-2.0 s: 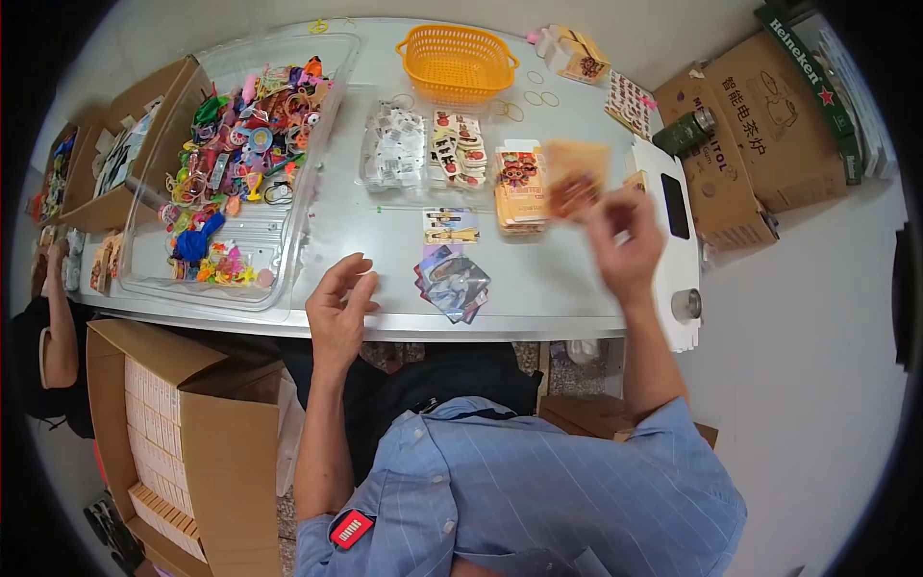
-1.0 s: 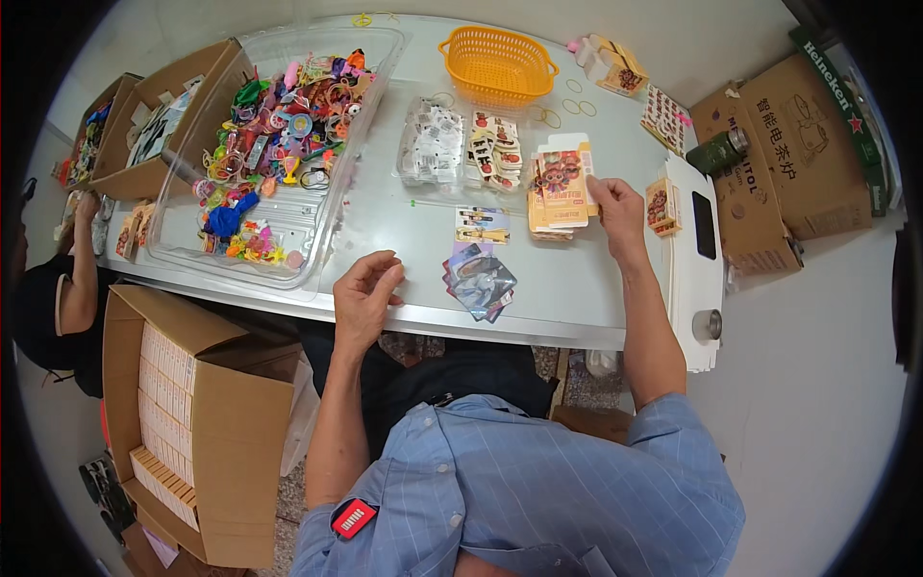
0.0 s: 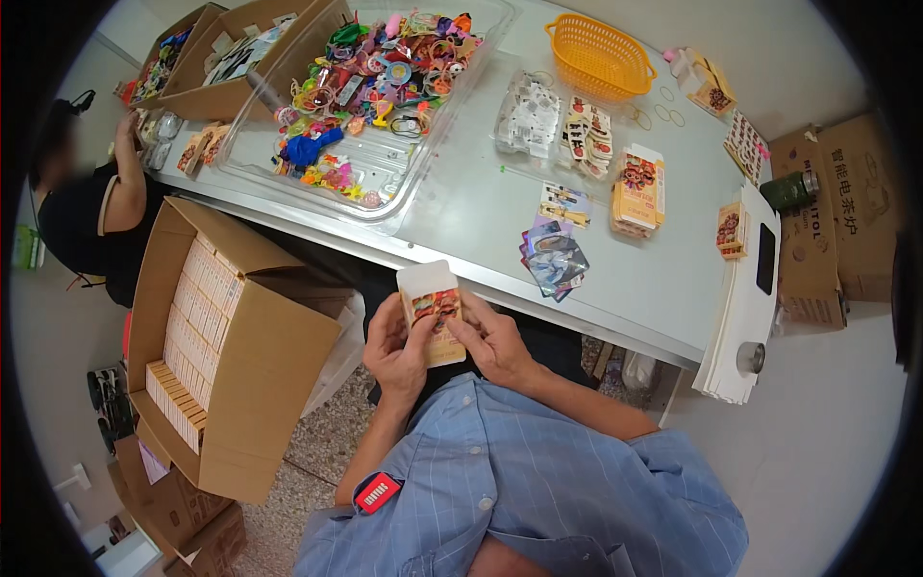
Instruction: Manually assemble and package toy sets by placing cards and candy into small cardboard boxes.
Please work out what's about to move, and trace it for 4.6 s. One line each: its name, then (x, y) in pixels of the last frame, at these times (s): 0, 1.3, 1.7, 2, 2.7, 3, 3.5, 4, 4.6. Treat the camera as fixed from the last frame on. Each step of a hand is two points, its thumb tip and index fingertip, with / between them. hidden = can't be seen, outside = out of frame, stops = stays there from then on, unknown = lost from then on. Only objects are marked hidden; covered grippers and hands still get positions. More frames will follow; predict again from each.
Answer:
orange printed carton with white flap: (434, 313) (433, 375) (435, 371) (435, 373) (438, 375) (439, 372) (440, 329) (478, 291) (477, 248)
left hand: (431, 317)/(397, 288) (411, 358)/(410, 349) (414, 352)/(416, 347) (415, 360)/(418, 352) (418, 362)/(420, 352) (405, 358)/(411, 344) (417, 327)/(397, 278) (460, 312)/(453, 255) (459, 258)/(449, 225)
right hand: (454, 322)/(447, 303) (435, 356)/(428, 349) (437, 350)/(433, 345) (439, 357)/(433, 350) (445, 365)/(439, 356) (456, 370)/(443, 354) (466, 374)/(462, 361) (489, 326)/(511, 264) (506, 281)/(530, 246)

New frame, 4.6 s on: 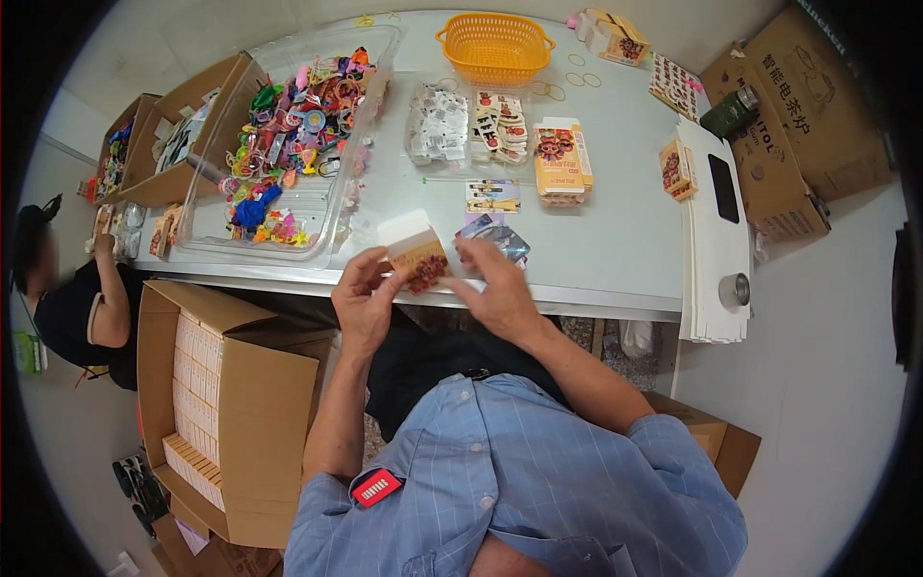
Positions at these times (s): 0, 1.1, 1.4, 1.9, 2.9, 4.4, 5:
orange printed carton with white flap: (418, 260) (454, 249) (457, 248) (456, 242) (459, 240) (444, 223) (443, 223)
shiny picture card: (506, 245) (445, 198) hidden hidden hidden hidden hidden
left hand: (402, 274)/(386, 246) (433, 267)/(420, 225) (438, 270)/(425, 228) (439, 265)/(424, 220) (441, 265)/(426, 220) (430, 250)/(414, 206) (430, 249)/(414, 205)
right hand: (451, 283)/(465, 244) (475, 188)/(470, 177) (469, 198)/(463, 188) (504, 143)/(501, 130) (460, 164)/(460, 158) (472, 89)/(471, 78) (474, 90)/(473, 85)

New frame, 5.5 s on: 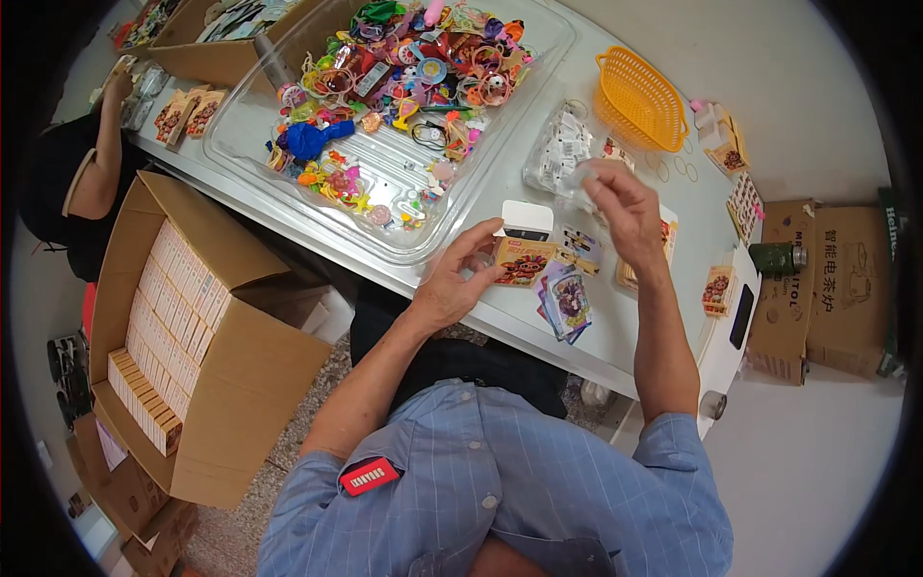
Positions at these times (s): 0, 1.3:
right hand: (591, 186)/(582, 180) (458, 134)/(460, 114)

